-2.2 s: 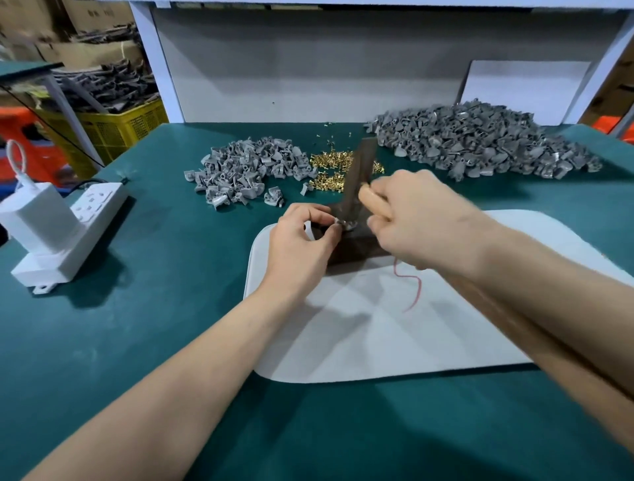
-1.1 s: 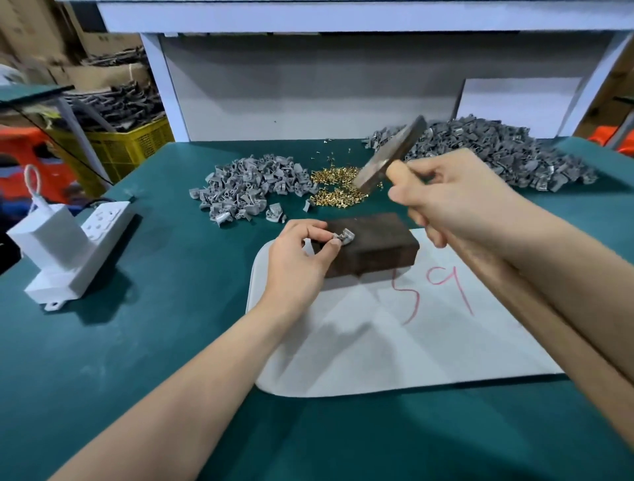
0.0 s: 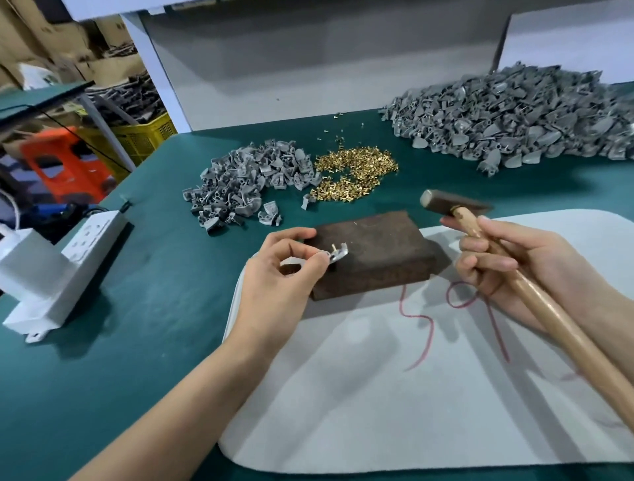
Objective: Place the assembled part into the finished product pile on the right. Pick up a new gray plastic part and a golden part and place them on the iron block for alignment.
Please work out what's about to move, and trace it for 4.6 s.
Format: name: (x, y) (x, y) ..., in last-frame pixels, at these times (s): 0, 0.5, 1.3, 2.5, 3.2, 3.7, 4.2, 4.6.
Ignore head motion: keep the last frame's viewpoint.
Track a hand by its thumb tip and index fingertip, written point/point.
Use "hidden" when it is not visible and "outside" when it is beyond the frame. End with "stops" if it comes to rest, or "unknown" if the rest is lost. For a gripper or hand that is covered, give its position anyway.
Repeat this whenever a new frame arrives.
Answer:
wooden-handled hammer: (530, 296) (542, 285) (522, 293) (564, 335) (536, 355) (536, 355) (536, 355) hidden
gray plastic part: hidden hidden hidden (370, 234) (340, 225) (340, 225) (336, 222) (342, 237)
left hand: (329, 256)/(328, 271) (413, 107)/(397, 96) (345, 160)/(357, 163) (353, 243)/(365, 242) (361, 186)/(360, 153) (335, 166)/(333, 165) (334, 234)/(343, 207) (335, 236)/(337, 236)
right hand: (473, 217)/(441, 214) (469, 241)/(463, 235) (459, 249)/(460, 232) (481, 232)/(482, 248) (383, 178)/(363, 163) (344, 171)/(341, 170) (339, 210)/(344, 218) (336, 228)/(338, 231)

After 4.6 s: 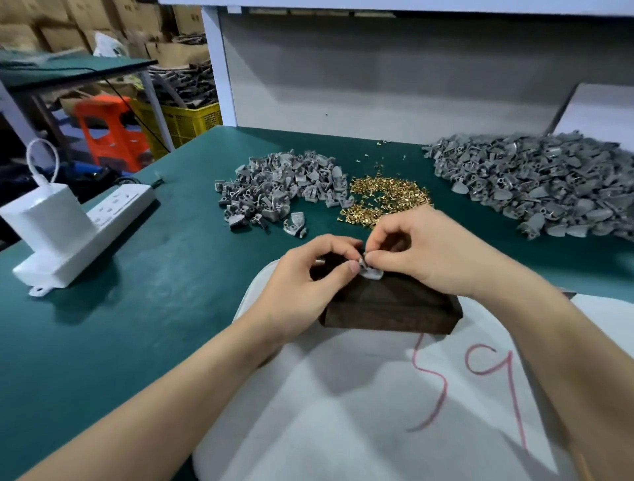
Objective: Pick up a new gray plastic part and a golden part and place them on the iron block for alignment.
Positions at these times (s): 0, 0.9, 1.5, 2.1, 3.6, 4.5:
gray plastic part: (369, 270) (353, 263) (351, 277) (363, 273) (358, 263) (360, 266)
left hand: (359, 265)/(361, 265) (348, 252)/(343, 245) (354, 263)/(351, 256) (362, 277)/(365, 252) stops
right hand: (362, 257)/(364, 261) (356, 258)/(357, 263) (351, 272)/(352, 276) (363, 269)/(365, 272) stops

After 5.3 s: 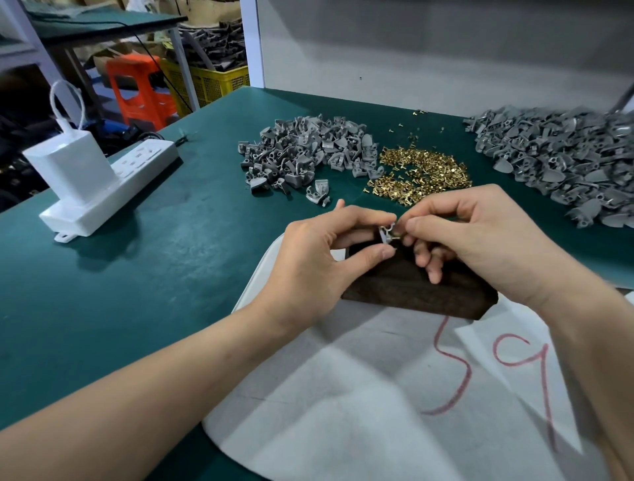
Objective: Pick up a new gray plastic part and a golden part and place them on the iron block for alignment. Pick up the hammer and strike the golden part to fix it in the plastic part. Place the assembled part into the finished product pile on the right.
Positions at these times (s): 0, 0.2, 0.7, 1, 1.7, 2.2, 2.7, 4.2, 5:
wooden-handled hammer: hidden hidden (633, 460) (633, 460) outside outside outside (584, 422) (539, 354)
gray plastic part: (386, 234) (385, 234) (388, 245) (385, 246) (388, 249) (395, 247) (393, 247) (390, 248) hidden
left hand: (389, 253)/(392, 220) (387, 251)/(391, 215) (388, 245)/(383, 231) (384, 246)/(383, 225) (372, 243)/(380, 238) (380, 244)/(377, 246) (379, 243)/(376, 251) (375, 241)/(374, 256) (427, 180)/(430, 180)
right hand: (403, 226)/(398, 238) (399, 229)/(398, 239) (399, 224)/(395, 236) (514, 182)/(524, 202) (540, 217)/(545, 266) (454, 177)/(471, 244) (433, 178)/(457, 229) (555, 258)/(522, 275) (555, 255)/(530, 293)

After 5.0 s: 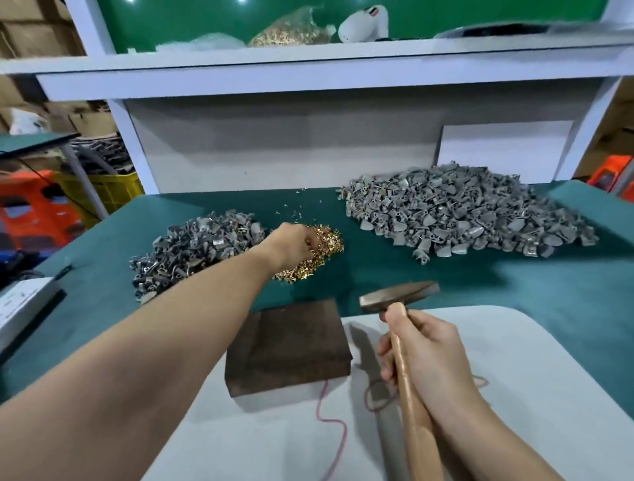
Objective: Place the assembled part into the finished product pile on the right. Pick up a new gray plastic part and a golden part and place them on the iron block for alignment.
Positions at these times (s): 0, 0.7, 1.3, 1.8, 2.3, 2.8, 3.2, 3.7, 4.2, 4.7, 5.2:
wooden-handled hammer: (410, 387) (421, 406) (425, 409) (432, 395) stops
gray plastic part: hidden hidden (262, 277) (272, 325) (272, 325) (273, 319) (265, 330) (257, 339) (251, 337) (249, 326) (249, 325)
small golden pin: hidden hidden hidden hidden hidden hidden (265, 314) (251, 327) (253, 322) (261, 321) hidden
left hand: (308, 253)/(312, 251) (220, 255)/(225, 250) (270, 290)/(268, 274) (269, 307)/(277, 277) (258, 285)/(255, 271) (269, 338)/(280, 324) (260, 333)/(263, 325) (259, 329)/(257, 321) (257, 329)/(249, 325) (257, 333)/(255, 305) (261, 331)/(257, 306)
right hand: (390, 304)/(384, 339) (392, 330)/(407, 353) (379, 325)/(416, 356) (308, 316)/(309, 317) (264, 291)/(257, 289) (278, 310)/(278, 307) (268, 321)/(268, 316) (255, 337)/(252, 331) (255, 329)/(252, 330) (264, 325)/(262, 324) (265, 325)/(264, 325)

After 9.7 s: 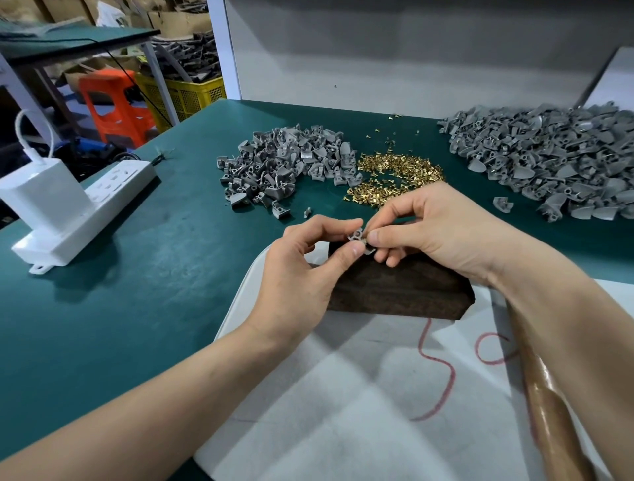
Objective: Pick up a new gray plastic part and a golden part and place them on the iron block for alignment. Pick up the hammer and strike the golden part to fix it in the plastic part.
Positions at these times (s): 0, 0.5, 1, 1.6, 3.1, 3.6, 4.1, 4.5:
wooden-handled hammer: (536, 367) (536, 367) (536, 367) (536, 367) outside (592, 435) (562, 469) (591, 445)
gray plastic part: (361, 240) (360, 241) (360, 244) (361, 241) (375, 257) stops
small golden pin: (365, 241) (363, 242) (364, 244) (368, 238) (378, 250) stops
left hand: (367, 244)/(367, 223) (365, 245)/(367, 225) (366, 247)/(366, 227) (366, 244)/(364, 228) (363, 251)/(367, 252) (368, 254)/(372, 259) stops
right hand: (364, 243)/(365, 244) (364, 243)/(366, 245) (362, 245)/(367, 248) (370, 234)/(364, 244) (527, 264)/(523, 278) (410, 215)/(427, 254) (396, 228)/(406, 264) (422, 203)/(430, 242)

